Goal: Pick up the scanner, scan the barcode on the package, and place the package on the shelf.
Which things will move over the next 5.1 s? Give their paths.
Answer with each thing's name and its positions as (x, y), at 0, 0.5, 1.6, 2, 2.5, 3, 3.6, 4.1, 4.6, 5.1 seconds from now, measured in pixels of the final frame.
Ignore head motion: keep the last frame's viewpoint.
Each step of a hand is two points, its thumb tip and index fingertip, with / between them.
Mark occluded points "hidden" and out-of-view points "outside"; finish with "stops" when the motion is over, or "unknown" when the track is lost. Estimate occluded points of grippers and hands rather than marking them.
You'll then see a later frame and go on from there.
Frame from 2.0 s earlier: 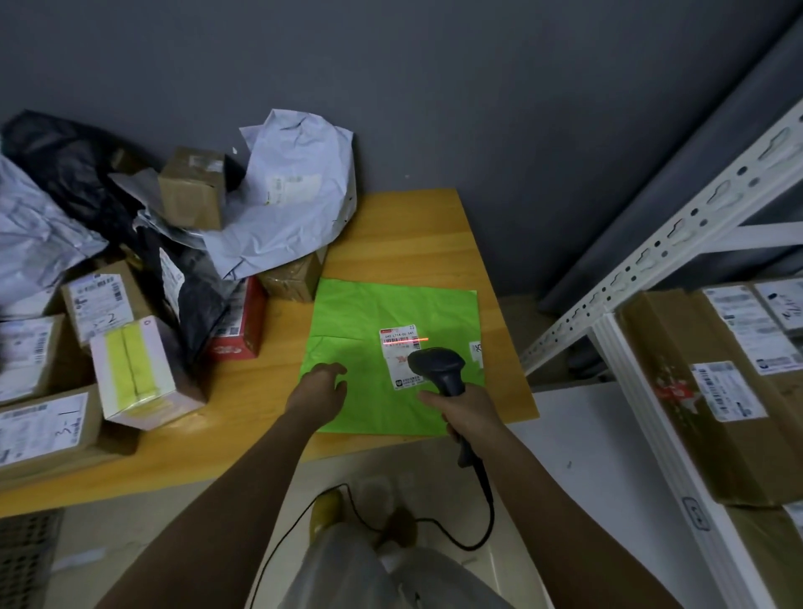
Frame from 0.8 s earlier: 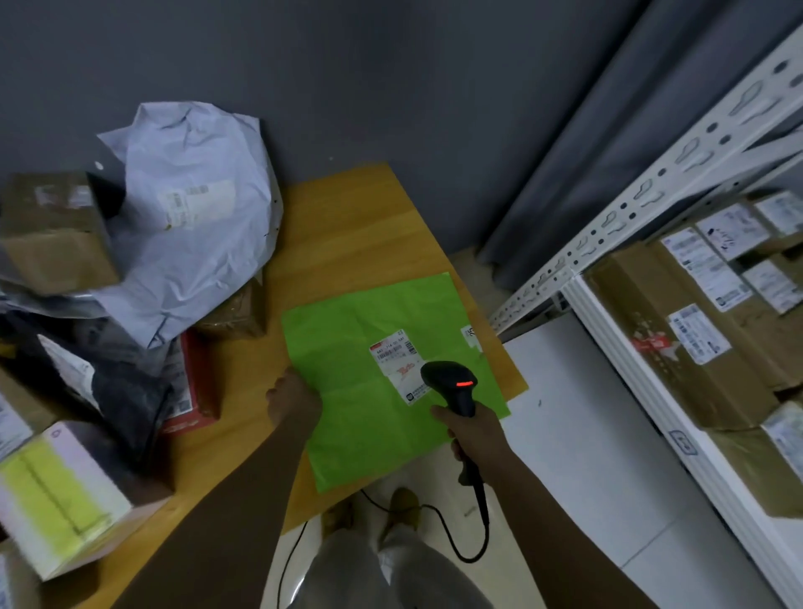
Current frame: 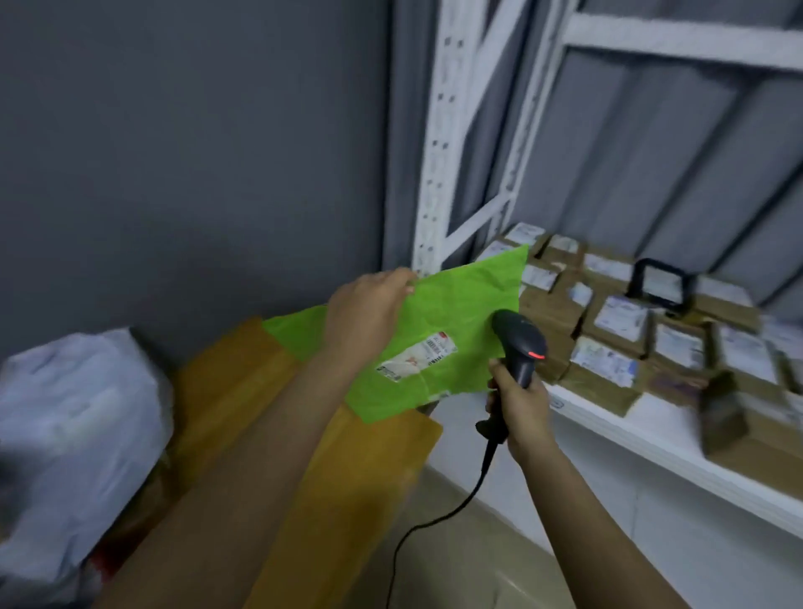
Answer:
black corded barcode scanner: (518, 355) outside outside outside outside outside (787, 321) (440, 366) (64, 408) (2, 447)
green plastic mailer: (414, 337) outside outside outside outside outside hidden hidden hidden hidden
left hand: (405, 285)/(411, 283) (787, 226)/(772, 225) outside outside outside outside (689, 304)/(700, 303) (344, 440)/(348, 430) outside outside
right hand: (490, 364)/(496, 377) outside outside outside outside outside (756, 345)/(767, 354) (425, 406)/(432, 407) (50, 467)/(62, 461) outside

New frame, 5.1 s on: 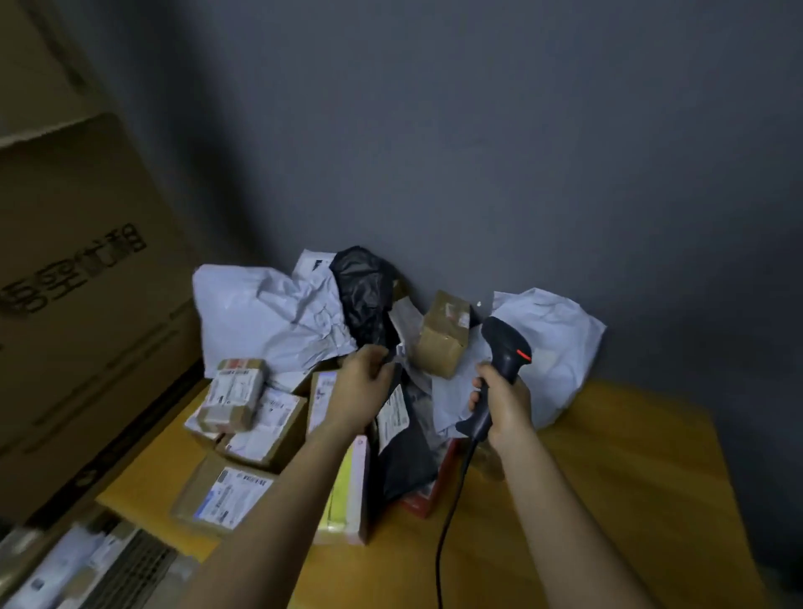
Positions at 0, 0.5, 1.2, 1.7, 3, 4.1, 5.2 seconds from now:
black corded barcode scanner: (504, 355) (525, 386) (529, 332) (538, 349) outside hidden hidden
long brown cardboard box: (443, 334) (445, 319) (460, 309) (443, 275) (657, 429) hidden hidden
left hand: (390, 363)/(386, 356) (463, 353)/(434, 313) (417, 351)/(438, 322) (424, 311)/(415, 283) (615, 458)/(614, 407) unknown
right hand: (475, 371)/(478, 376) (493, 391)/(496, 398) (479, 328)/(495, 330) (492, 358)/(504, 363) (718, 605)/outside unknown

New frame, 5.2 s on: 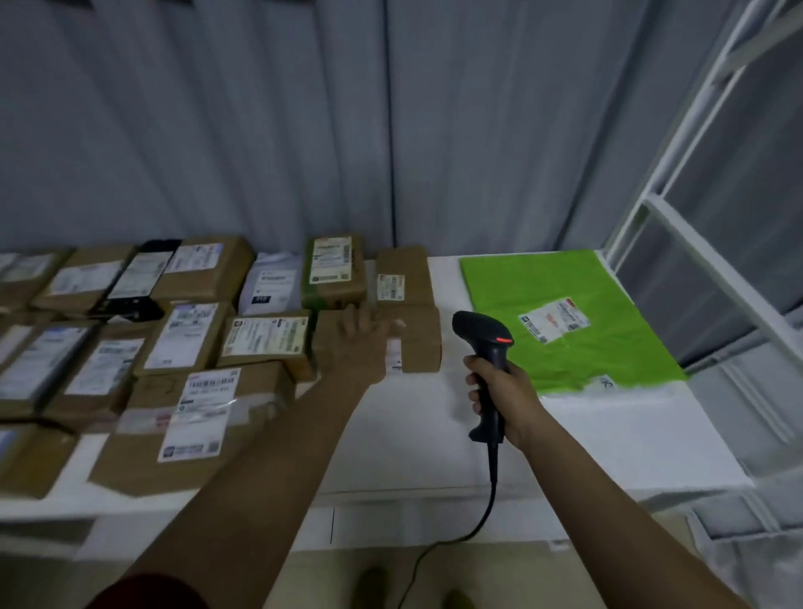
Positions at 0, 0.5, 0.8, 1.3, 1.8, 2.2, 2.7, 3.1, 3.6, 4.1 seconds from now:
black corded barcode scanner: (487, 347) (395, 380) (193, 457) outside hidden hidden hidden hidden hidden hidden
long brown cardboard box: (380, 340) (356, 358) stops
left hand: (375, 355)/(384, 314) (328, 377)/(331, 353) (108, 488)/(123, 471) outside unknown
right hand: (464, 363)/(470, 368) (378, 405)/(382, 409) (188, 498)/(196, 504) outside unknown

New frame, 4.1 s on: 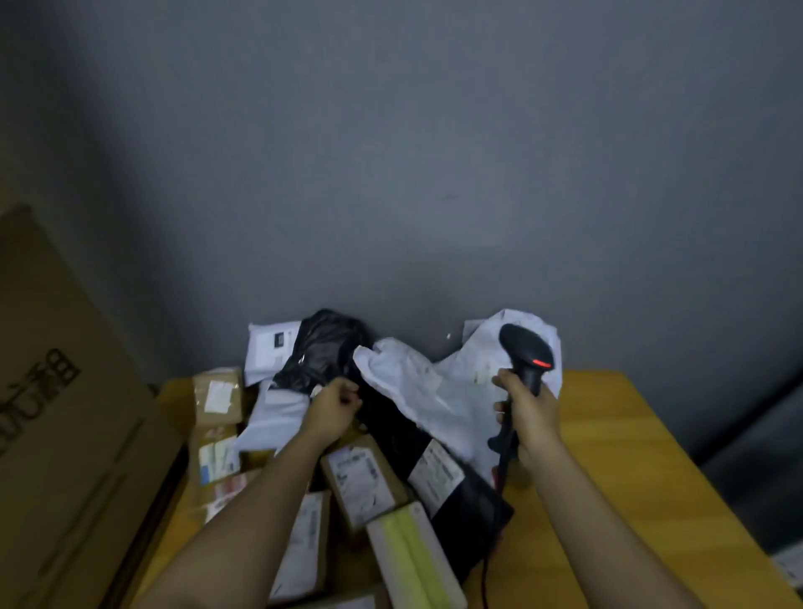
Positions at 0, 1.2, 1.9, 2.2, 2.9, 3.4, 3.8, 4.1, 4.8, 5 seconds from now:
black corded barcode scanner: (527, 362) (476, 367) (477, 375) (482, 373) (686, 421) outside hidden hidden hidden hidden
white plastic mailer: (433, 396) (382, 383) (384, 343) (384, 344) (544, 374) outside hidden hidden hidden hidden
left hand: (356, 402)/(356, 400) (380, 320)/(388, 320) (374, 286)/(383, 294) (375, 286)/(385, 293) (554, 319)/(566, 322) outside unknown
right hand: (497, 376)/(499, 381) (460, 386)/(468, 382) (449, 400)/(472, 412) (455, 401)/(478, 414) (643, 421)/(645, 437) outside unknown

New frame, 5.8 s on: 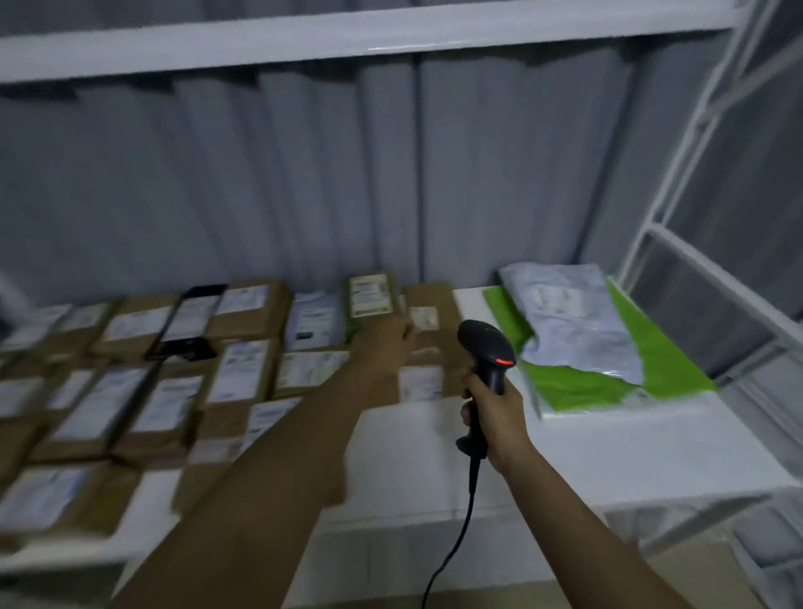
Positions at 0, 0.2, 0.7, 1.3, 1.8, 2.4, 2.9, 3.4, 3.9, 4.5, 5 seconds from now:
black corded barcode scanner: (488, 358) (327, 385) outside hidden hidden hidden hidden hidden hidden hidden hidden
left hand: (412, 326)/(411, 337) (250, 367)/(238, 396) outside unknown
right hand: (463, 378)/(467, 386) (303, 415)/(309, 428) outside unknown

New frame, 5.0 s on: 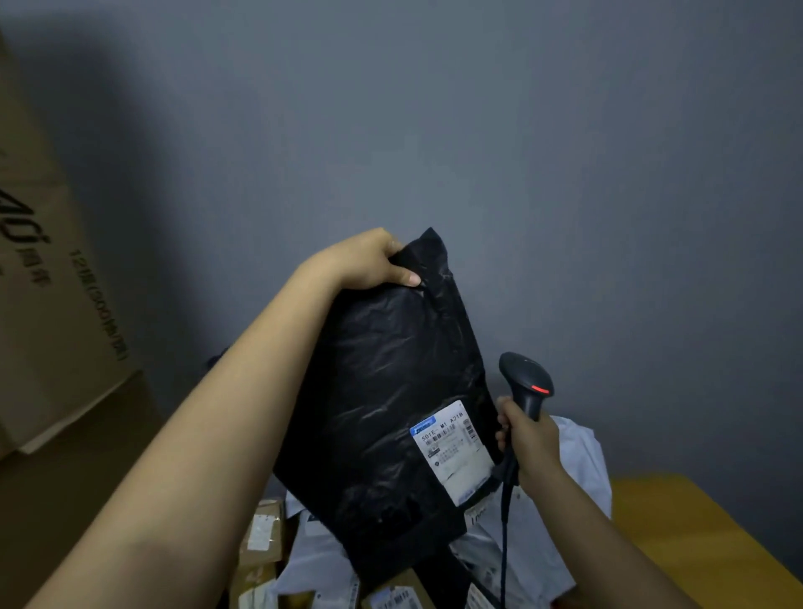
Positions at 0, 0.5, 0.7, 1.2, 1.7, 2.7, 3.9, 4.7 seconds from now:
black corded barcode scanner: (527, 388) (520, 470) (511, 498) (517, 507) (524, 494) (530, 508) hidden hidden
black plastic mailer: (383, 408) (405, 565) (404, 592) (417, 585) (438, 520) (438, 498) hidden hidden
left hand: (421, 282)/(420, 281) (362, 436)/(357, 432) (351, 482)/(332, 453) (456, 494)/(452, 498) (444, 435)/(446, 438) (450, 420)/(451, 423) unknown
right hand: (499, 402)/(502, 413) (501, 490)/(504, 495) (493, 520)/(497, 527) (501, 528)/(505, 534) (510, 518)/(518, 519) (509, 536)/(518, 540) unknown

